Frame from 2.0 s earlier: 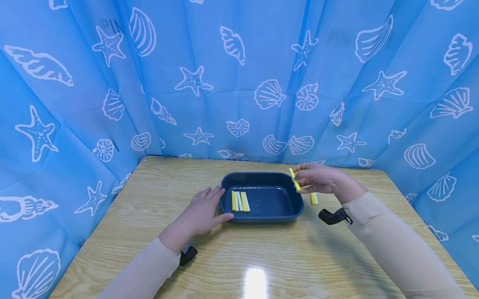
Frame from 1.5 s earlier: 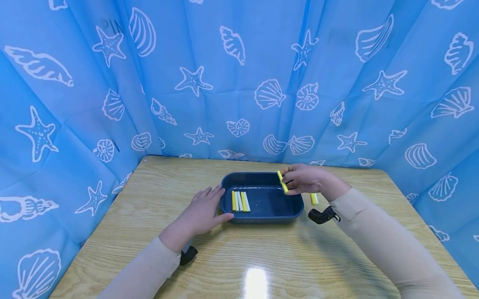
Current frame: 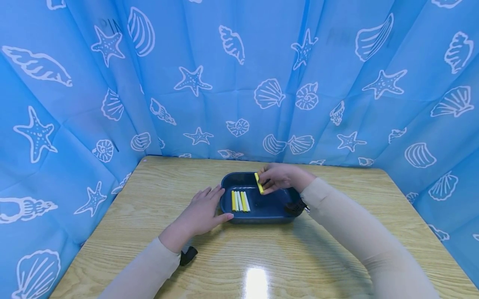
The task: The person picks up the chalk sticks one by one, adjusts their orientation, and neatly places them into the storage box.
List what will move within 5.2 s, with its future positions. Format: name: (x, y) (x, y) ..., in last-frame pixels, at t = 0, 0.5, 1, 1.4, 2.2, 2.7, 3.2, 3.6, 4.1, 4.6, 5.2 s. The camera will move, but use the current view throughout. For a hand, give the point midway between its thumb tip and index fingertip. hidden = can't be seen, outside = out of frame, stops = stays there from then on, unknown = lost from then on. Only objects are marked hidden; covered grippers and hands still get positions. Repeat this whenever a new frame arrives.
yellow chalk stick: (259, 183) (255, 188) (253, 195) (250, 201) stops
right hand: (257, 181) (252, 188) (250, 195) (249, 194) (256, 188) (266, 188) (277, 187) (285, 189) (294, 190) (302, 189) (307, 188)

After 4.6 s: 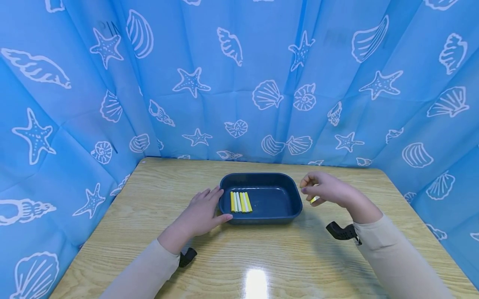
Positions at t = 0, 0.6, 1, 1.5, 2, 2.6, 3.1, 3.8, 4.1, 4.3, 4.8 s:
right hand: (300, 189) (306, 188) (309, 187) (313, 188) (313, 191) (313, 191) (314, 192) (315, 196) (317, 197) (318, 196) (319, 193)

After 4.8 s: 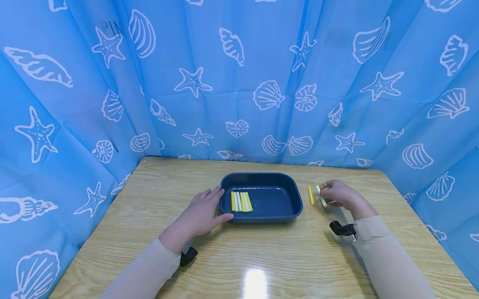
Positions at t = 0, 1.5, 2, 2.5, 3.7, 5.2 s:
white chalk stick: (321, 196) (312, 181) (298, 178) (283, 176) (262, 185) (253, 200)
right hand: (319, 193) (309, 179) (295, 176) (280, 175) (260, 184) (252, 197)

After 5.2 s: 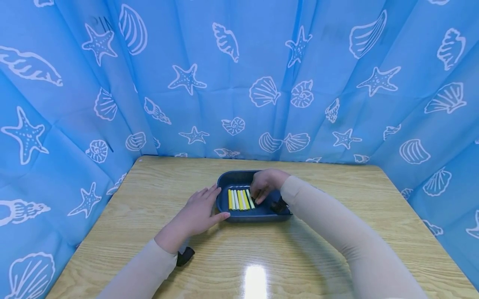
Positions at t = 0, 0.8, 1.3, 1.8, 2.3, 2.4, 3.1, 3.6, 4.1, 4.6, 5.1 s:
right hand: (249, 195) (254, 190) (267, 187) (279, 187) (288, 189) (290, 189) (300, 194) (304, 190) (306, 187) (307, 188) (306, 191)

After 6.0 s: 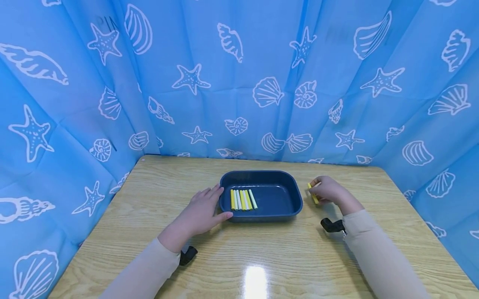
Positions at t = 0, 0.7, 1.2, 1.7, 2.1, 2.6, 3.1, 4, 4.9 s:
yellow chalk stick: (313, 193) (312, 186) (308, 184) (301, 183) (293, 182) (281, 181) (269, 183) (262, 190) (257, 199)
right hand: (309, 190) (309, 182) (304, 179) (297, 178) (289, 177) (277, 175) (265, 180) (258, 189) (255, 190)

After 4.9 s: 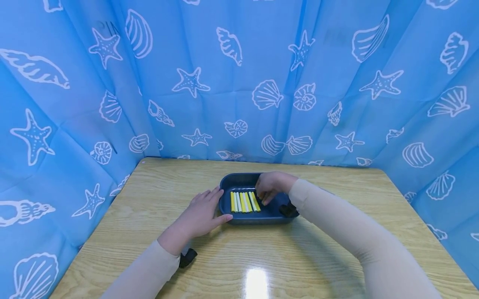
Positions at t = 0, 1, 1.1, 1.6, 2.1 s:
right hand: (255, 192) (264, 189) (266, 189) (274, 191) (285, 193)

